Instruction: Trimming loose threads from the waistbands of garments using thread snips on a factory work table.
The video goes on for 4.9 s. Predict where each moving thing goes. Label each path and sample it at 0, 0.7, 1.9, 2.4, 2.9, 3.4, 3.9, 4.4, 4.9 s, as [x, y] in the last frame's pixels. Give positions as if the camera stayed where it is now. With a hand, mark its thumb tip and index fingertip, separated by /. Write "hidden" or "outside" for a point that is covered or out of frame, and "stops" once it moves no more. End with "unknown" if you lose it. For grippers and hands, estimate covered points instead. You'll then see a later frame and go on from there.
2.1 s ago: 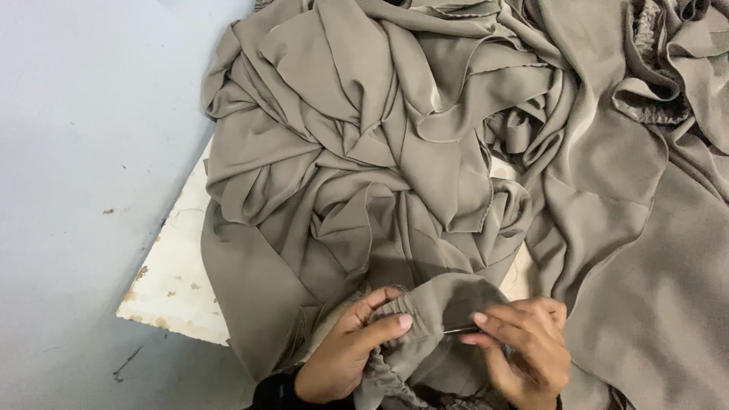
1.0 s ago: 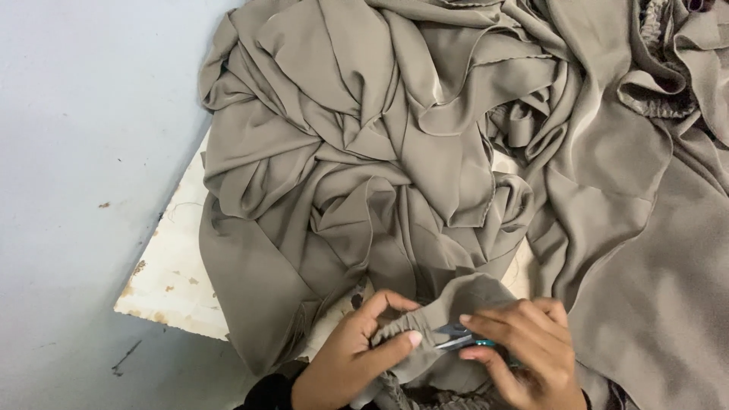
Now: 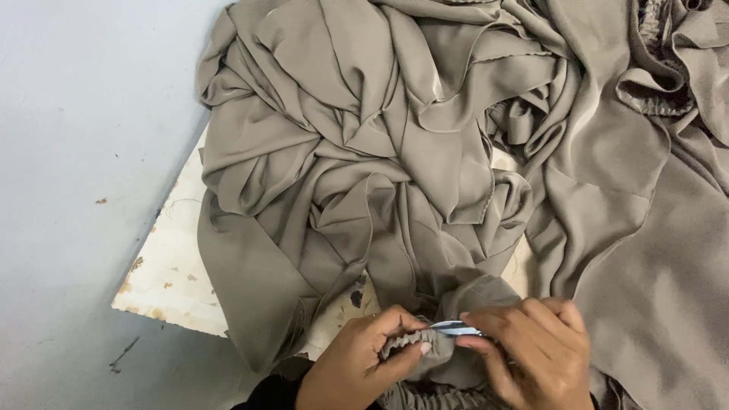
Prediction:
teal-handled thread snips: [461, 330] [469, 337] [450, 332] [479, 355] [510, 378] [503, 280] [481, 300] [542, 342] [445, 344]
taupe garment with elastic waistband: [435, 359] [429, 354] [430, 359] [436, 348] [434, 348] [439, 341] [415, 335] [399, 341] [394, 337]
left hand: [425, 345]/[431, 338] [393, 343]/[390, 351] [398, 340]/[396, 363] [404, 323]/[390, 339] [399, 311]/[386, 324] [381, 341]/[392, 344] [377, 332]/[401, 308] [368, 307]/[389, 276] [376, 339]/[400, 251]
right hand: [464, 328]/[468, 323] [444, 366]/[464, 312] [444, 334]/[452, 330] [447, 380]/[417, 377] [496, 372]/[476, 352] [472, 270]/[472, 256] [457, 286]/[465, 269] [509, 311]/[493, 319] [410, 347]/[435, 296]

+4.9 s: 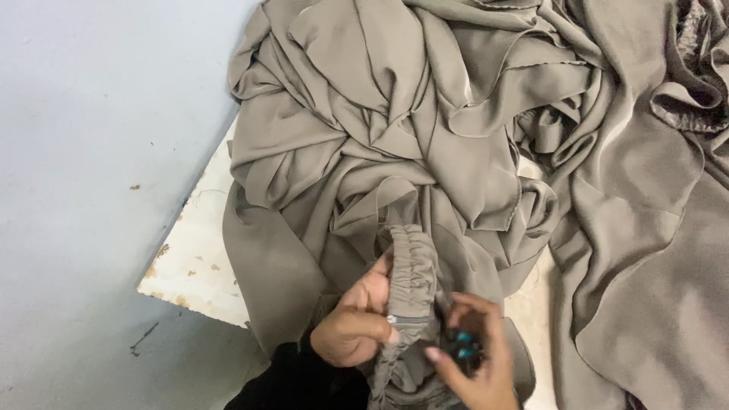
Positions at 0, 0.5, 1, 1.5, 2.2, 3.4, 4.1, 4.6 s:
teal-handled thread snips: [464, 347] [457, 338] [486, 357] [425, 361] [661, 204] [482, 240] [506, 245] [486, 239]
taupe garment with elastic waistband: [416, 336] [435, 339] [426, 340] [400, 321] [521, 267] [443, 272] [449, 281] [444, 280]
left hand: [399, 337]/[424, 252] [367, 292]/[440, 247] [345, 266]/[435, 239] [254, 233]/[390, 213] [428, 160]/[416, 85] [414, 226]/[424, 209] [442, 242]/[431, 231] [437, 241]/[421, 224]
right hand: [429, 348]/[455, 299] [433, 336]/[466, 331] [456, 371]/[481, 350] [399, 368]/[406, 345] [634, 175]/[629, 152] [447, 228]/[447, 224] [473, 236]/[475, 236] [471, 245]/[475, 227]

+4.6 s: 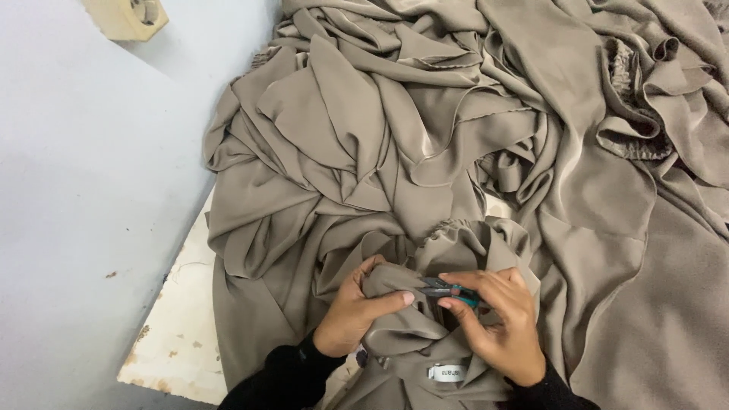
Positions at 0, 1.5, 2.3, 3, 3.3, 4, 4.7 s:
teal-handled thread snips: [453, 293] [463, 350] [459, 338] [455, 327] [424, 320] [443, 357] [488, 310]
taupe garment with elastic waistband: [421, 336] [417, 327] [424, 329] [412, 340] [405, 345] [408, 346] [414, 347]
left hand: [411, 296]/[395, 279] [388, 303]/[391, 306] [362, 290]/[372, 301] [379, 311]/[388, 311] [381, 313]/[391, 315] [400, 317]/[403, 296] [397, 297]/[405, 283]
right hand: [440, 301]/[442, 282] [480, 327]/[454, 318] [481, 317]/[469, 324] [431, 330]/[453, 314] [415, 324]/[439, 315] [443, 370]/[422, 322] [457, 300]/[458, 279]

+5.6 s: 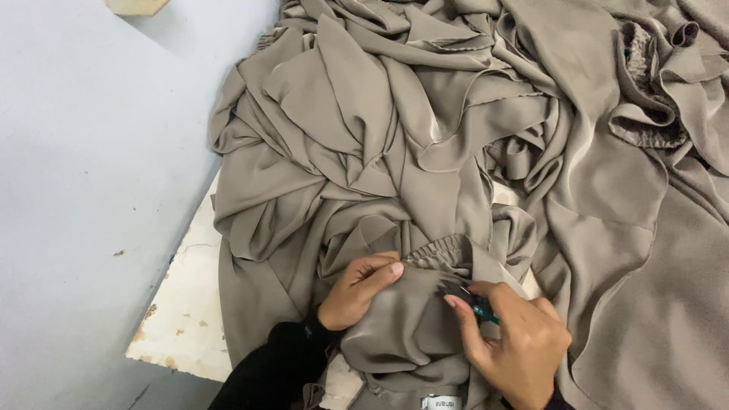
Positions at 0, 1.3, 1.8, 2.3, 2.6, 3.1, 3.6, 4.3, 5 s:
teal-handled thread snips: [469, 300] [481, 300] [462, 322] [473, 320] [472, 300] [476, 321] [449, 307] [450, 306] [501, 336]
taupe garment with elastic waistband: [416, 325] [416, 333] [410, 338] [405, 343] [406, 341] [407, 343] [407, 338] [410, 339] [423, 335]
left hand: [399, 264]/[376, 286] [395, 251]/[410, 270] [428, 303]/[419, 268] [423, 301]/[397, 278] [424, 309]/[403, 281] [421, 301]/[399, 274] [420, 297]/[395, 272] [421, 296]/[395, 273] [414, 281]/[399, 261]
right hand: [453, 291]/[472, 294] [447, 298]/[450, 288] [453, 295]/[437, 285] [425, 314]/[443, 295] [461, 294]/[445, 290] [455, 300]/[463, 289] [438, 306]/[448, 298] [440, 304]/[448, 303] [469, 336]/[506, 320]

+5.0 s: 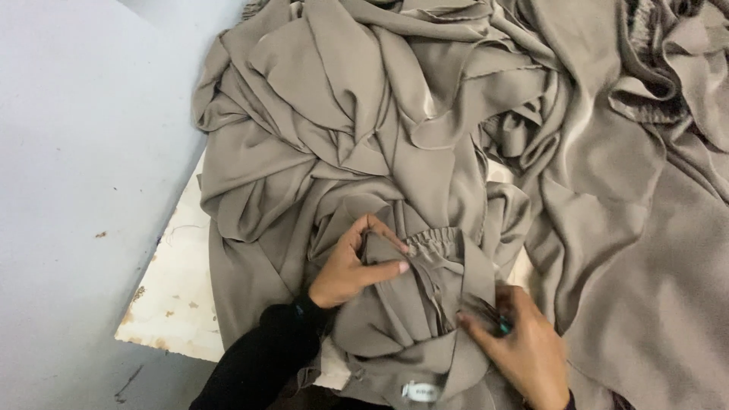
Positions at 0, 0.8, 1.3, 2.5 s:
teal-handled thread snips: [493, 319] outside hidden [644, 232]
taupe garment with elastic waistband: [416, 319] [564, 372] [536, 283] [482, 331]
left hand: [407, 265]/[392, 246] [371, 309]/[477, 180] [406, 131]/[416, 121] [473, 229]/[486, 230]
right hand: [462, 319]/[499, 303] outside outside [595, 214]/[600, 241]

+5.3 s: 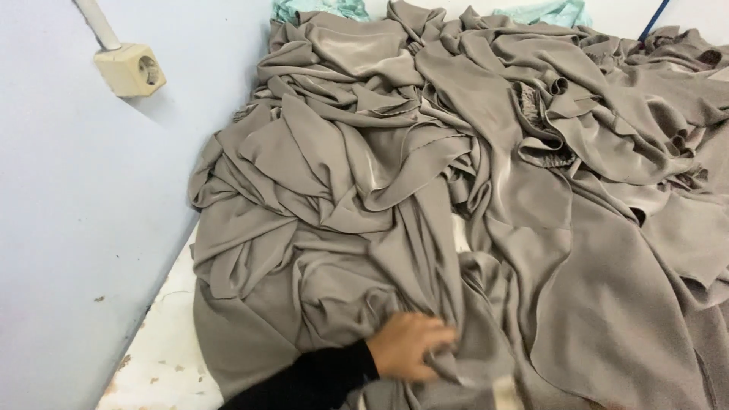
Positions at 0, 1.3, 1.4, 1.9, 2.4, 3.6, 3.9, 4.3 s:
teal-handled thread snips: hidden [409, 403] [424, 403] hidden hidden [491, 259] [484, 259] [598, 242]
taupe garment with elastic waistband: [427, 307] [405, 297] [407, 300] [441, 370] hidden [398, 233] [369, 232] [396, 243]
left hand: [439, 374]/[449, 345] [379, 270]/[382, 243] [378, 266]/[380, 242] outside outside/[465, 397] [327, 230]/[331, 219] [265, 239]/[231, 226] [314, 285]/[315, 259]
right hand: outside/[561, 393] outside/[366, 393] [392, 405]/[421, 388] outside/[454, 395] [474, 183]/[485, 151] [464, 254]/[482, 224] [461, 263]/[462, 238] [578, 230]/[579, 231]

